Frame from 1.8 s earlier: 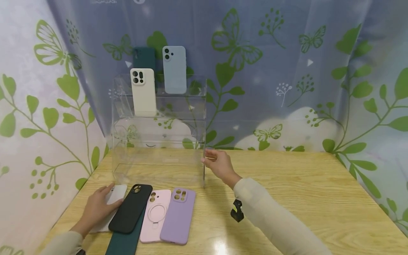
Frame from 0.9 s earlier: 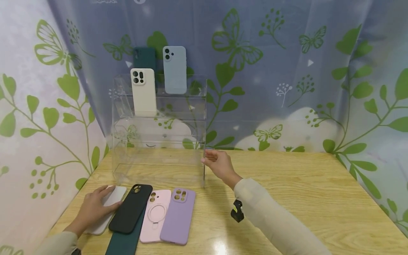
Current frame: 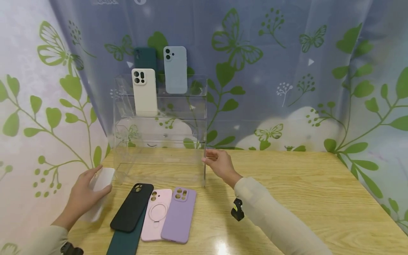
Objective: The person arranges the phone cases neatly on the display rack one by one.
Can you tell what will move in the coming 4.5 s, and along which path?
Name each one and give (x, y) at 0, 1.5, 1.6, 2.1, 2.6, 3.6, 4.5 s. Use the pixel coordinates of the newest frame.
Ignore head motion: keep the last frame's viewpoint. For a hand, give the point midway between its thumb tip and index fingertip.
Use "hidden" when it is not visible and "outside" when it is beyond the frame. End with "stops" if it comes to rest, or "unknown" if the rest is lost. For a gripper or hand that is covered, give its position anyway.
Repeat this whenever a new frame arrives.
white phone case: (99, 194) (137, 106) (142, 102) (164, 87) (171, 91) (175, 95) (176, 94)
left hand: (113, 172) (142, 90) (145, 86) (165, 74) (173, 80) (180, 85) (182, 96)

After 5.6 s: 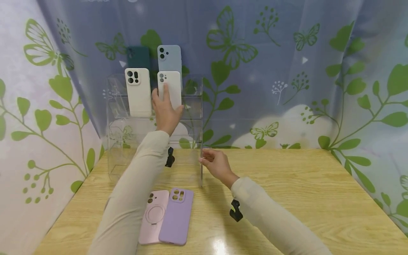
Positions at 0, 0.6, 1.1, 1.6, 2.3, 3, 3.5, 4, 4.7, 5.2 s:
black phone case: (129, 211) (129, 211) (129, 211) (129, 211) (130, 210) (131, 207) (128, 196) (125, 172) (119, 135) (126, 115)
left hand: (176, 96) (164, 102) (150, 127) (141, 164) (145, 193) (148, 193) (142, 182) (138, 157) (128, 122) (132, 102)

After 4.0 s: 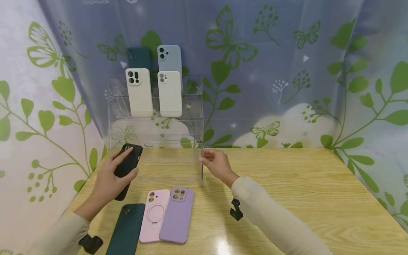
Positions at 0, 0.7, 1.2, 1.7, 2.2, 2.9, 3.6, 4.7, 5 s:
black phone case: (126, 171) (119, 135) (126, 115) (133, 109) (137, 118) (141, 117) stops
left hand: (139, 157) (129, 122) (132, 102) (138, 99) (143, 106) (148, 110) (146, 111) (134, 152) (138, 175)

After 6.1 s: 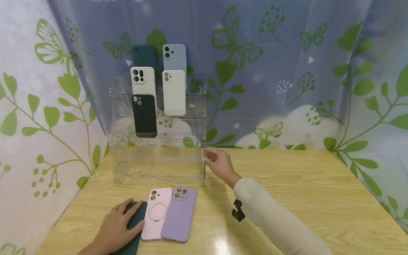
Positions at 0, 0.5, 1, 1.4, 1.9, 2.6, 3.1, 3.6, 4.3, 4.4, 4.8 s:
dark teal phone case: (128, 229) (125, 227) (123, 225) (124, 225) (130, 200) (138, 159) (147, 130) (158, 118) (170, 112) (171, 112) (174, 116)
left hand: (149, 206) (145, 206) (146, 203) (144, 201) (146, 178) (146, 142) (152, 116) (162, 105) (174, 101) (175, 102) (179, 105)

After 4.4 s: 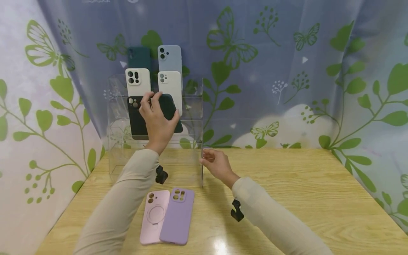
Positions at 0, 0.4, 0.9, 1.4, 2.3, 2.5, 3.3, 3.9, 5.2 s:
left hand: (171, 103) (176, 106) (180, 105) (180, 107) (179, 107) (176, 112) (160, 162) (164, 194) (170, 199)

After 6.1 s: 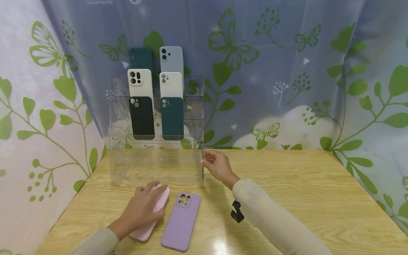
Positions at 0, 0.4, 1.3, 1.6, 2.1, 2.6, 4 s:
pink phone case with ring: (150, 213) (151, 201) (137, 152) (138, 140) (140, 137) (142, 137) (144, 140)
left hand: (168, 192) (164, 182) (142, 137) (141, 128) (143, 126) (146, 126) (152, 129)

